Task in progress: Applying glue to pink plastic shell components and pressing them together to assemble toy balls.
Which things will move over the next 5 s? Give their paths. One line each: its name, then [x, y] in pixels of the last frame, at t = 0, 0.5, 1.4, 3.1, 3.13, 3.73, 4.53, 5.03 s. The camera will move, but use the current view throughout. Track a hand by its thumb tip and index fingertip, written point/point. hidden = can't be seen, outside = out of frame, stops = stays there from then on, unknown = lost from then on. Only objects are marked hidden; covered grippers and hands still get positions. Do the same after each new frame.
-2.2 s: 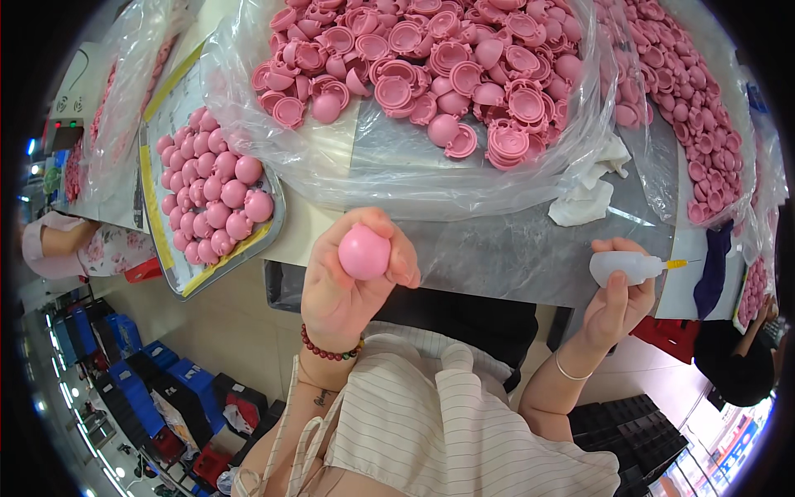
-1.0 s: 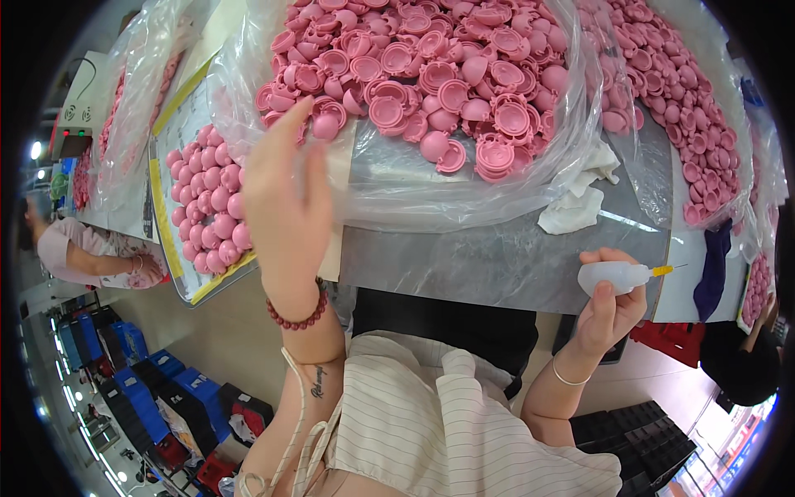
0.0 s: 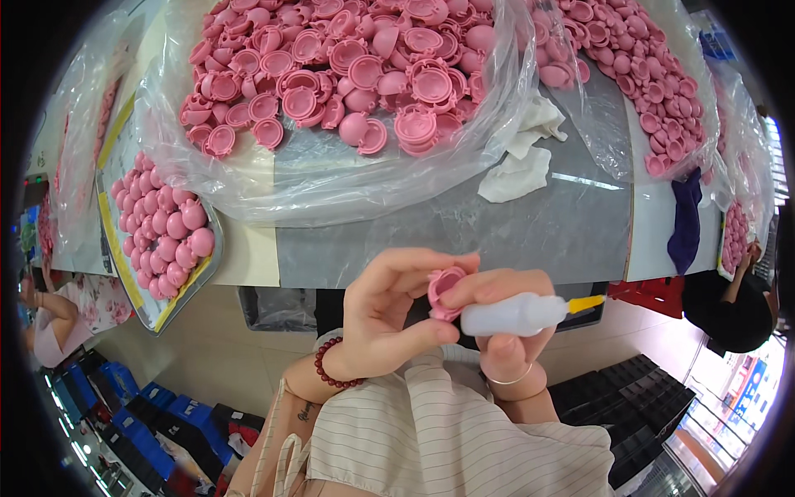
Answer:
glue bottle with yellow nozzle: [515, 316] [601, 307] [547, 393] [678, 230] [678, 230] [672, 227] stops
pink half-shell: [447, 292] [447, 300] [454, 302] [415, 314] [415, 313] [435, 303] [434, 291] [471, 313]
small pink shell piece: hidden hidden hidden hidden hidden hidden [532, 236] [482, 311]
left hand: [449, 330]/[440, 254] [431, 339]/[432, 256] [437, 335]/[434, 264] [384, 334]/[400, 277] [383, 334]/[401, 275] [424, 338]/[425, 271] [422, 327]/[425, 249] [465, 343]/[468, 289]
right hand: [493, 340]/[490, 286] [602, 328]/[610, 246] [488, 438]/[523, 348] [675, 231]/[696, 232] [673, 229]/[694, 232] [586, 88]/[583, 59] [532, 258]/[549, 224] [469, 332]/[495, 289]

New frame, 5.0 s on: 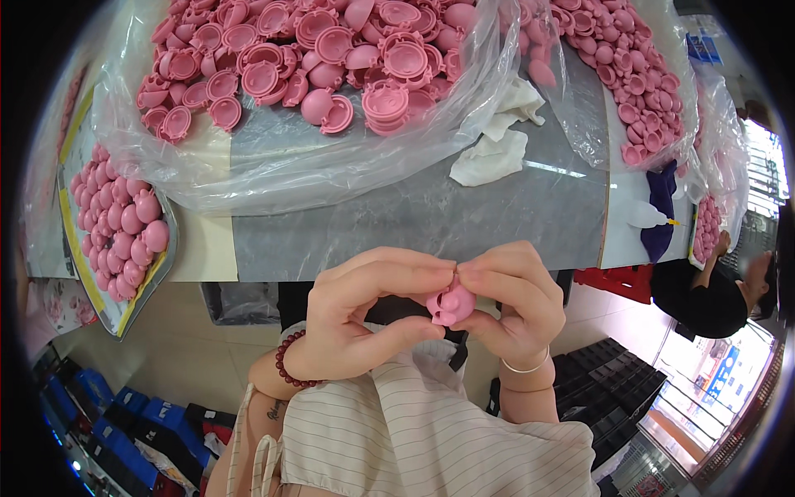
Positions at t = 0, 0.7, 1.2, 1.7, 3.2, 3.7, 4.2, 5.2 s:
glue bottle with yellow nozzle: [646, 216] [646, 216] [648, 214] [567, 231] [560, 269] [506, 293] [535, 365] [538, 355]
pink half-shell: [443, 306] [429, 308] [390, 316] [383, 312] hidden hidden hidden hidden
small pink shell piece: [456, 303] [419, 301] [389, 306] [386, 312] hidden hidden hidden hidden
pink half-shell: [225, 113] [225, 113] [225, 113] [225, 113] [359, 225] [422, 290] [433, 290] [427, 297]
left hand: [438, 337]/[440, 280] [429, 362]/[422, 281] [360, 348]/[416, 279] [405, 330]/[397, 282] [372, 250]/[345, 233] [430, 331]/[418, 256] [423, 329]/[417, 253] [413, 331]/[421, 268]
right hand: [442, 326]/[470, 279] [565, 290]/[575, 285] [637, 214]/[651, 211] [582, 253]/[566, 192] [564, 293]/[540, 239] [501, 329]/[482, 269] [538, 436]/[521, 324] [544, 431]/[532, 316]

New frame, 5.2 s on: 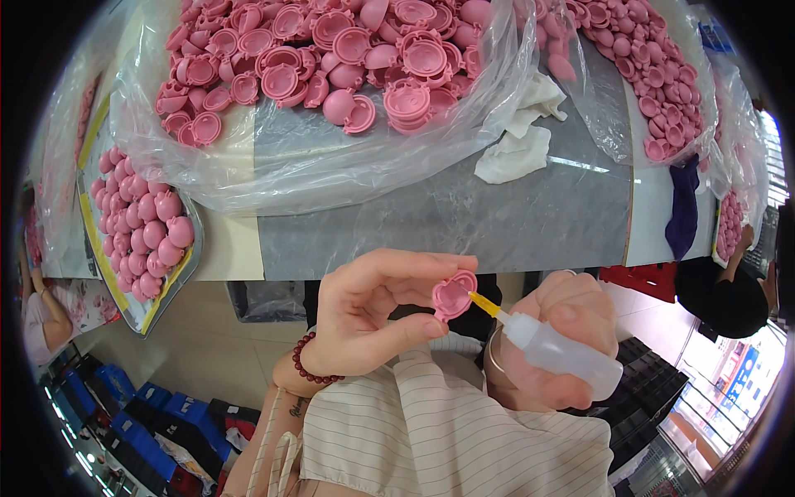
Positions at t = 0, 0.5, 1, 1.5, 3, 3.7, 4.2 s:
glue bottle with yellow nozzle: [563, 354] [574, 362] [671, 218] stops
pink half-shell: [453, 294] [448, 287] [398, 317] [416, 298] [453, 285] [449, 298] [450, 286]
small pink shell piece: hidden hidden hidden hidden [521, 190] [505, 306] [457, 292]
left hand: [439, 329]/[448, 266] [440, 310]/[445, 273] [374, 335]/[400, 276] [412, 327]/[401, 260] [438, 318]/[434, 248] [436, 334]/[441, 265] [448, 318]/[450, 257]
right hand: [566, 432]/[558, 314] [586, 432]/[584, 328] [669, 218]/[687, 222] [613, 93]/[618, 54] [538, 203]/[549, 184] [508, 295]/[518, 285] [464, 298]/[467, 289]

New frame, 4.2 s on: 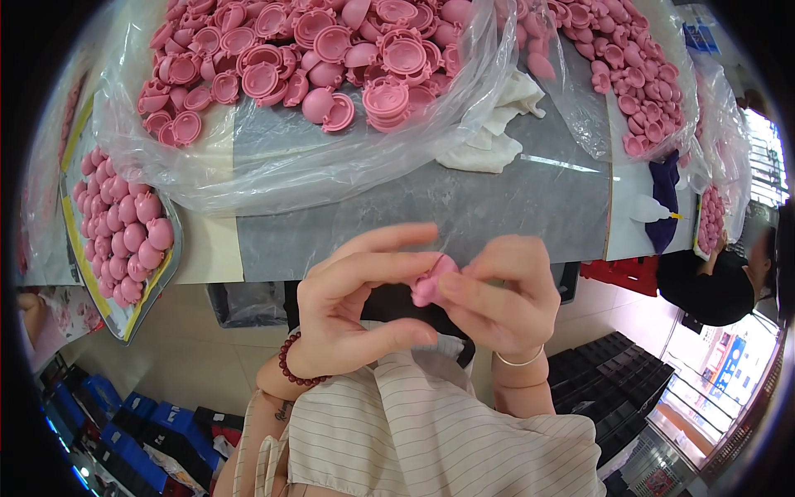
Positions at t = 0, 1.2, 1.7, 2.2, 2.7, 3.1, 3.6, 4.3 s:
glue bottle with yellow nozzle: [647, 210] [579, 226] [540, 222] [540, 227] [509, 280] [504, 287] [578, 320] [544, 368]
pink half-shell: [431, 281] [353, 267] [158, 240] hidden hidden hidden hidden hidden
small pink shell piece: [437, 288] [358, 269] [158, 240] hidden hidden hidden hidden hidden
pink half-shell: [186, 127] [186, 127] [186, 127] [185, 123] [429, 271] [429, 279] [431, 288] [437, 289]
left hand: [430, 314]/[430, 253] [344, 317]/[369, 238] [142, 232]/[124, 201] [232, 155]/[199, 125] [411, 289]/[428, 269] [431, 314]/[423, 235] [420, 332]/[410, 246] [422, 323]/[427, 256]
right hand: [445, 294]/[448, 285] [583, 234]/[583, 185] [541, 233]/[534, 188] [539, 238]/[536, 195] [534, 307]/[489, 254] [519, 309]/[473, 259] [545, 362]/[563, 274] [506, 425]/[516, 322]

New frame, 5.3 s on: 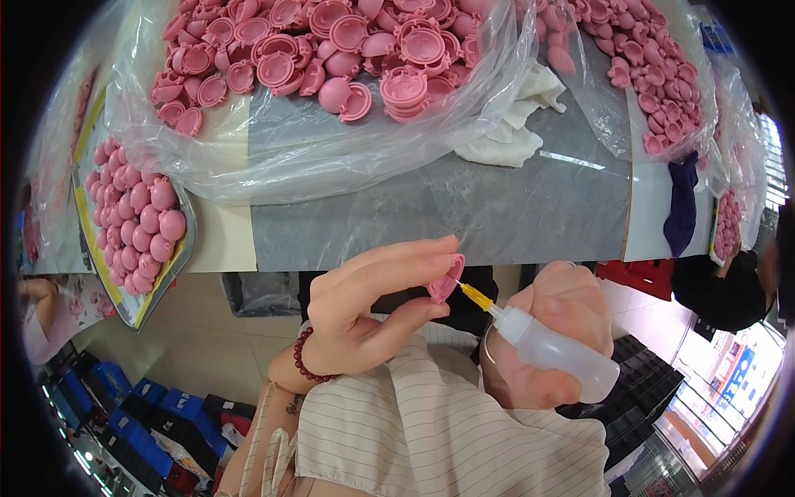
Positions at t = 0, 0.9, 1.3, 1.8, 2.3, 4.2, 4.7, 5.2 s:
glue bottle with yellow nozzle: [559, 354] [675, 214] [675, 214] [675, 214] [675, 214] [584, 205] [580, 212] [580, 211]
pink half-shell: [446, 278] [442, 273] [416, 272] [435, 270] [459, 289] [425, 311] [302, 276] hidden
small pink shell piece: hidden hidden [606, 102] [530, 234] [470, 287] [425, 307] [300, 277] hidden
left hand: [436, 309]/[439, 260] [434, 312]/[430, 250] [416, 309]/[407, 247] [435, 317]/[425, 244] [453, 322]/[454, 260] [417, 369]/[437, 269] [330, 281]/[291, 233] [125, 205]/[110, 184]
right hand: [552, 404]/[550, 316] [659, 167]/[689, 155] [610, 111]/[612, 86] [522, 249]/[535, 212] [461, 309]/[480, 268] [568, 201]/[579, 170] [568, 205]/[573, 176] [571, 206]/[572, 175]

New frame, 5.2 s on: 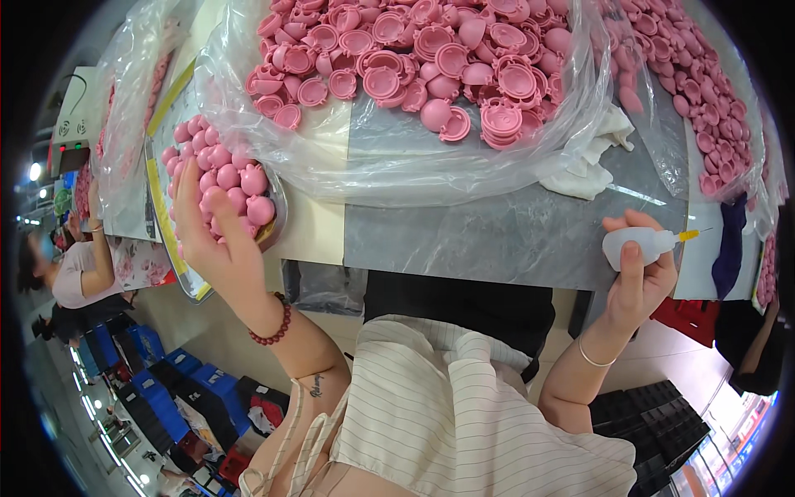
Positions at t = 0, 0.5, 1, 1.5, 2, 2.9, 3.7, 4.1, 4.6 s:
glue bottle with yellow nozzle: [638, 246] [649, 254] [599, 323] [598, 307] [622, 358] [604, 365] [609, 358] [662, 339] [723, 259]
pink half-shell: [287, 118] [307, 113] [523, 305] [507, 300] [519, 297] [519, 300] [519, 299] [513, 292] [497, 307]
left hand: [217, 183]/[201, 160] [333, 156]/[310, 128] [504, 331]/[485, 293] [502, 336]/[518, 268] [506, 329]/[509, 250] [507, 340]/[511, 266] [507, 331]/[519, 275] [504, 312]/[513, 276] [471, 327]/[486, 270]
right hand: [631, 241]/[635, 213] [639, 248]/[643, 219] [586, 346]/[570, 300] [568, 344]/[560, 278] [609, 414]/[613, 330] [596, 434]/[598, 333] [595, 428]/[600, 323] [661, 390]/[680, 313] [717, 254]/[733, 257]

